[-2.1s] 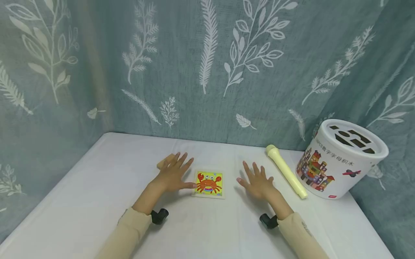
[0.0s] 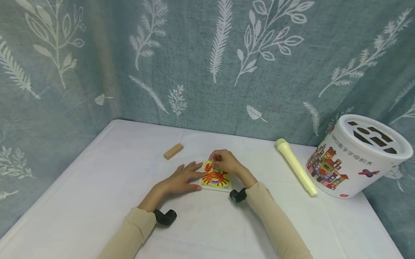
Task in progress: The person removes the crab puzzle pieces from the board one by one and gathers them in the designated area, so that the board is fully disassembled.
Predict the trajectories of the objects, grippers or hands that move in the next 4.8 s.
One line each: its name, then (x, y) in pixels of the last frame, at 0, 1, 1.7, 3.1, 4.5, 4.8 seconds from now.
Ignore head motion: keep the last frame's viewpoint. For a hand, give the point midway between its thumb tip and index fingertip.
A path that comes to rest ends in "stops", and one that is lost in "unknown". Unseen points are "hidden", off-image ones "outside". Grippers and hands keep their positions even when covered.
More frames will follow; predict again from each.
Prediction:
puzzle piece with red crab claw: (209, 167) (241, 168) stops
puzzle piece with crab eyes: (216, 168) (216, 168) (216, 168) (215, 166) (252, 169) (255, 170)
right hand: (202, 162) (233, 163) (219, 160) (204, 167) (243, 162) (247, 165)

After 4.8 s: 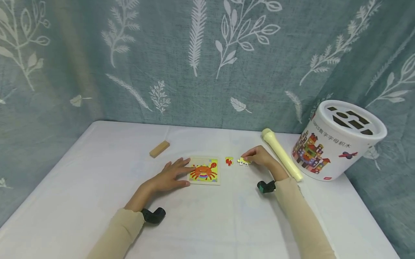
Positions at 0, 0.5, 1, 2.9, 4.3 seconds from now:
puzzle piece with red crab claw: (213, 164) (213, 164) (213, 164) (214, 163) (257, 163)
right hand: (235, 157) (234, 156) (233, 155) (206, 157) (248, 158)

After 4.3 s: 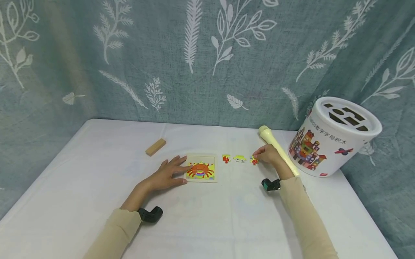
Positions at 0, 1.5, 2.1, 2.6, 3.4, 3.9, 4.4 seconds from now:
puzzle piece with crab side and legs: (194, 168) (193, 167) (193, 167) (193, 167) (205, 156) (228, 172) (226, 171)
right hand: (245, 155) (185, 164) (185, 164) (186, 163) (200, 154) (222, 168) (221, 167)

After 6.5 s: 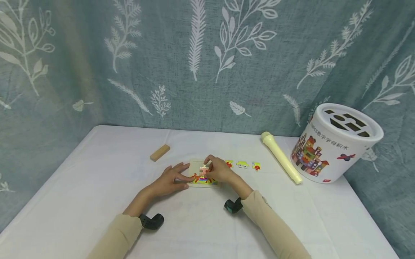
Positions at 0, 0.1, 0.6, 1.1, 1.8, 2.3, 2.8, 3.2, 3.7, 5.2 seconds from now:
puzzle piece with orange crab body: (204, 170) (204, 171) (206, 169) (229, 168) (245, 177) stops
puzzle piece with crab side and legs: (213, 173) (213, 173) (213, 173) (213, 173) (213, 173) (213, 173) (212, 173) (211, 173) (211, 172) (256, 175)
right hand: (196, 168) (197, 167) (199, 163) (222, 164) (237, 171) (231, 169) (202, 171) (201, 172) (201, 171) (246, 169)

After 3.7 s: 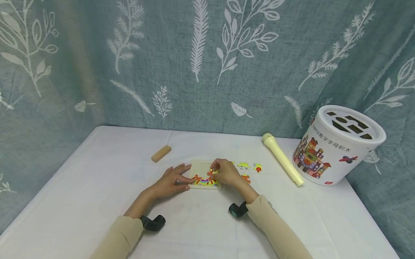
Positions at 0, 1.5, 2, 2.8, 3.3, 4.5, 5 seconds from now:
puzzle piece with crab side and legs: (212, 173) (257, 177) (260, 180) stops
corner puzzle piece with crab legs: (197, 181) (197, 181) (197, 181) (197, 181) (196, 180) (196, 179) (225, 182)
right hand: (203, 172) (247, 171) (251, 175) (206, 172) (191, 178) (191, 173) (218, 175)

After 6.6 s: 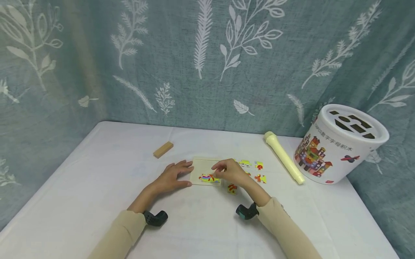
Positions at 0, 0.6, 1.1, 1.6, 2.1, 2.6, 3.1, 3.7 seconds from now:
puzzle piece with colorful striped label: (206, 178) (205, 178) (206, 177) (206, 177) (205, 178) (226, 179) (247, 190) (247, 191)
right hand: (206, 171) (197, 177) (198, 177) (197, 177) (199, 173) (220, 174) (240, 185) (239, 186)

